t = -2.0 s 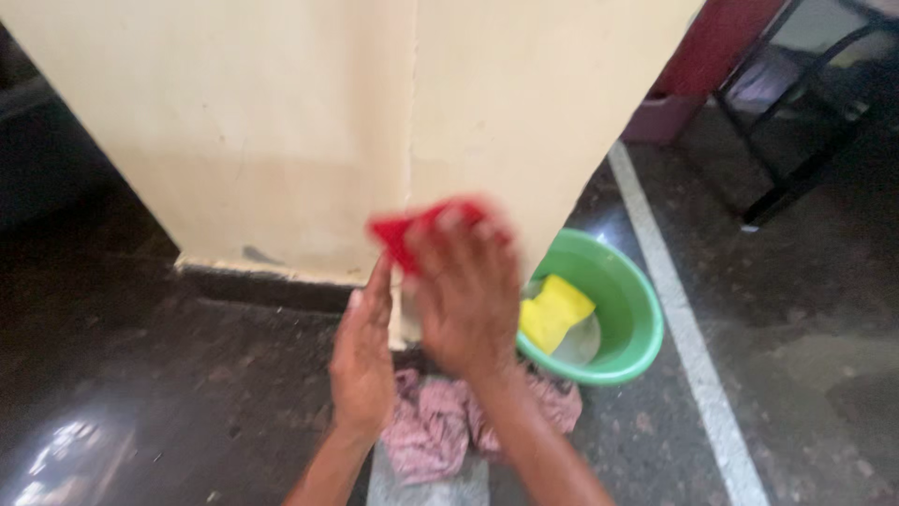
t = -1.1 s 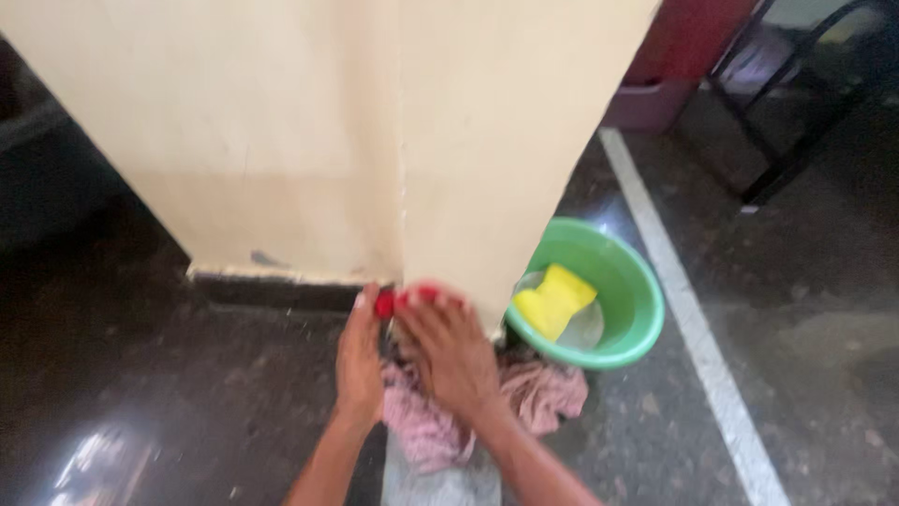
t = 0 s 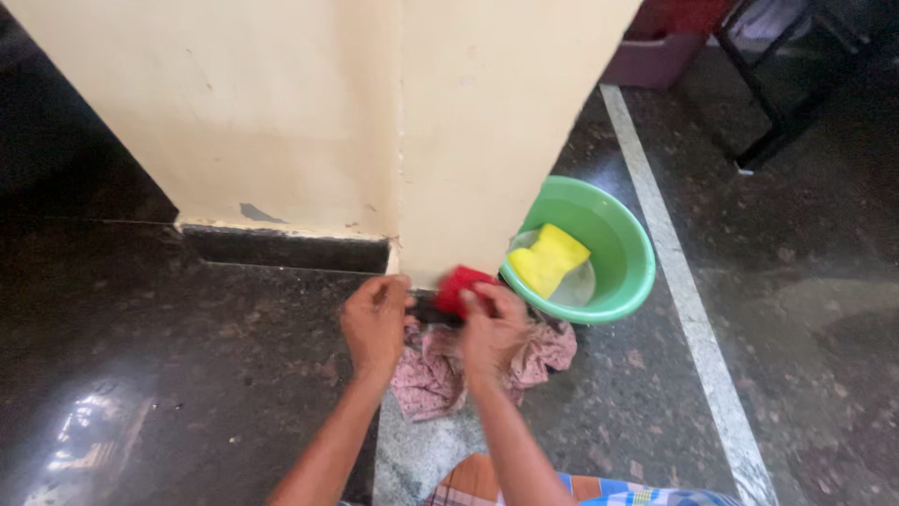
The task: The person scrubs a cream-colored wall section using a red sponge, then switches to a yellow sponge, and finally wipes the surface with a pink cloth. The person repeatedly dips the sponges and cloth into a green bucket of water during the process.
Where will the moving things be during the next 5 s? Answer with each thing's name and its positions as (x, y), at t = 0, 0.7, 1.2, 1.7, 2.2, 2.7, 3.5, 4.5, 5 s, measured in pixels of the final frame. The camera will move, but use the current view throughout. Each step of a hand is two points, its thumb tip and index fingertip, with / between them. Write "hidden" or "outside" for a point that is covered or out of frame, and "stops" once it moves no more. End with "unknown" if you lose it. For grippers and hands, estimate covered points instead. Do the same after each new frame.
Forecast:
red scrub sponge: (464, 290) (479, 289) (439, 277) (452, 286) (433, 295) (445, 277) (434, 276) (471, 255) (479, 279)
left hand: (397, 283)/(402, 281) (448, 294)/(412, 273) (453, 297)/(442, 291) (393, 271)/(393, 253) (396, 264)/(408, 245) (392, 259)/(392, 244) (395, 260)/(396, 243) (401, 272)/(397, 254) (440, 282)/(433, 261)
right hand: (470, 297)/(479, 291) (475, 299)/(481, 295) (460, 292)/(459, 283) (474, 300)/(475, 288) (455, 300)/(452, 294) (470, 287)/(468, 278) (448, 278)/(454, 276) (496, 268)/(506, 265) (496, 278)/(501, 275)

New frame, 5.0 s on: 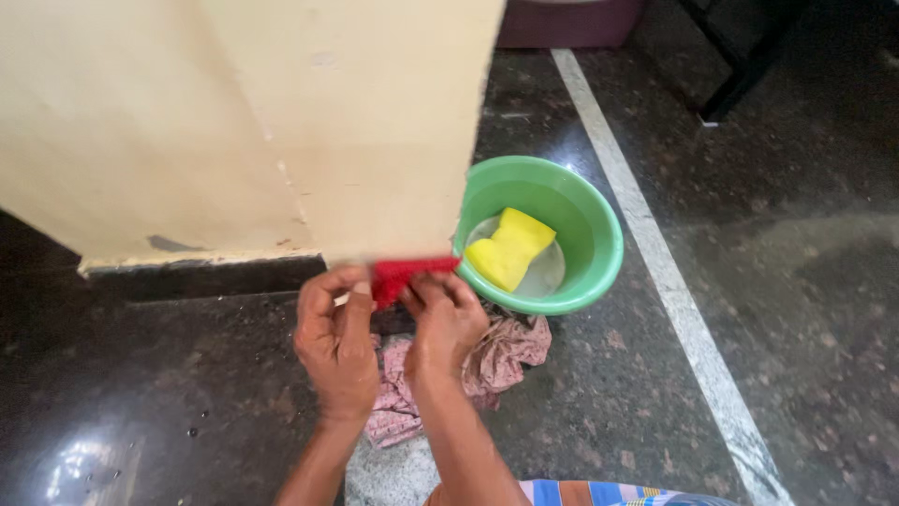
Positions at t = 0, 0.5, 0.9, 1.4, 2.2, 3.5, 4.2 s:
red scrub sponge: (407, 275) (439, 207) (389, 318) (369, 284) (452, 316) (493, 227) (538, 266)
left hand: (357, 287)/(347, 266) (354, 289)/(350, 260) (306, 288)/(306, 270) (295, 294)/(297, 281) (307, 285)/(308, 269) (330, 277)/(320, 251) (462, 308)/(464, 286)
right hand: (426, 272)/(430, 267) (445, 229)/(446, 227) (400, 300)/(395, 295) (370, 280)/(374, 283) (398, 277)/(402, 275) (425, 246)/(434, 240) (491, 254)/(493, 258)

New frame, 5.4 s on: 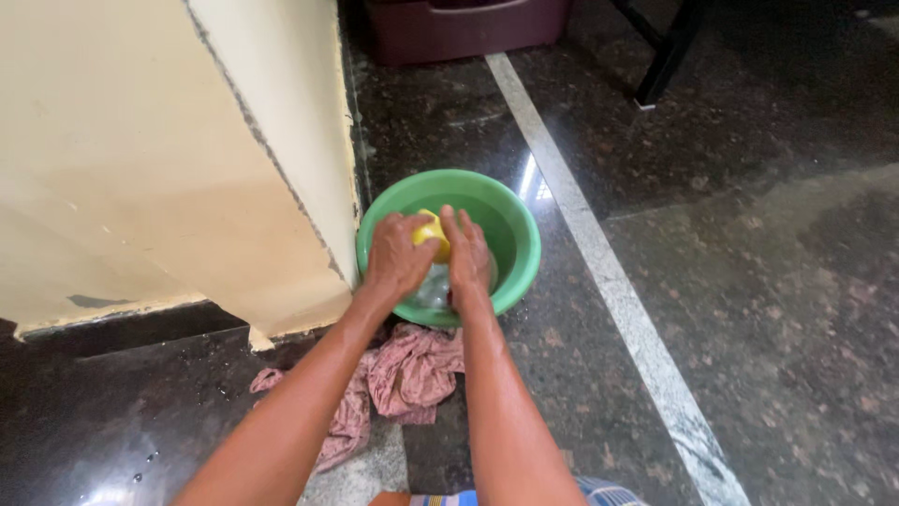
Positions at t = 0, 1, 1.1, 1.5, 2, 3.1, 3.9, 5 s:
yellow sponge: (430, 235) (461, 237) (463, 240) (458, 229) (476, 216) (233, 271) (155, 306) (248, 332)
left hand: (433, 240)/(425, 220) (476, 245)/(462, 218) (482, 247)/(456, 224) (438, 231)/(448, 221) (470, 229)/(446, 192) (178, 310)/(147, 293) (111, 291)/(152, 252) (166, 318)/(226, 300)
right hand: (448, 212)/(462, 210) (438, 229)/(449, 232) (440, 233)/(446, 228) (446, 221)/(450, 228) (465, 215)/(503, 190) (256, 292)/(286, 284) (189, 360)/(138, 343) (259, 368)/(251, 357)

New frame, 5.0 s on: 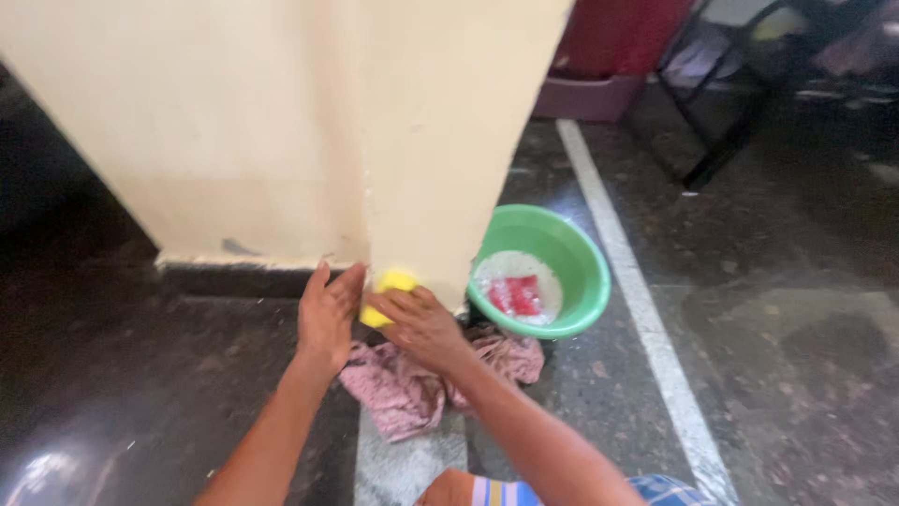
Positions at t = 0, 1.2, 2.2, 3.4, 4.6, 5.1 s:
yellow sponge: (386, 297) outside (447, 71) hidden outside (530, 101)
left hand: (321, 271)/(359, 269) (359, 5)/outside (416, 49)/outside unknown
right hand: (389, 328)/(384, 318) (361, 47)/outside (441, 135)/(429, 63) outside outside (506, 202)/(538, 149)

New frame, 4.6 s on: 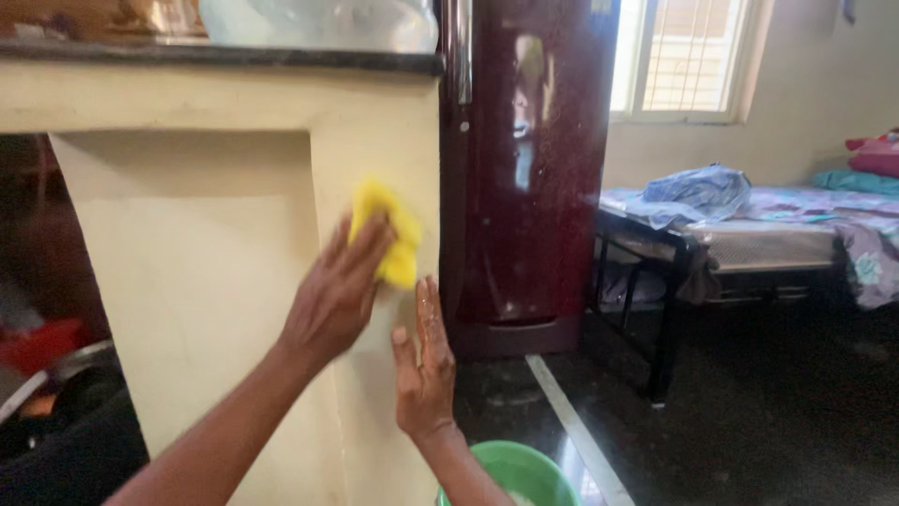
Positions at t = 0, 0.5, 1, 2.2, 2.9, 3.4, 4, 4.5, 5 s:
yellow sponge: (385, 232) (445, 383) (411, 475) outside outside outside outside (430, 455) (403, 312)
left hand: (378, 277)/(385, 227) (416, 421)/(450, 387) outside/(430, 478) outside outside outside outside (435, 501)/(433, 475) (409, 361)/(407, 335)
right hand: (397, 329)/(423, 282) (439, 455)/(460, 410) (454, 476)/(461, 451) outside/(451, 489) outside outside outside outside (432, 356)/(434, 331)

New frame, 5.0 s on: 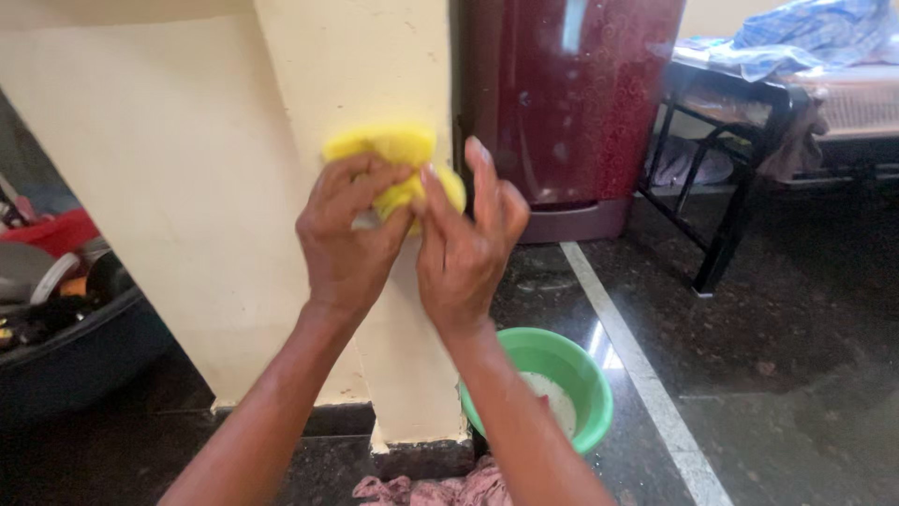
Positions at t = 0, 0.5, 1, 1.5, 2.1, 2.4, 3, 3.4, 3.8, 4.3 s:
yellow sponge: (393, 166) (339, 241) (363, 292) (379, 56) (337, 2) outside outside outside outside outside
left hand: (406, 227)/(400, 194) (359, 273)/(346, 254) (385, 316)/(383, 287) (395, 136)/(378, 56) (355, 76)/outside outside outside outside outside outside
right hand: (431, 219)/(431, 188) (395, 272)/(371, 257) (404, 302)/(391, 291) (427, 108)/(397, 50) (409, 67)/outside outside outside outside outside outside

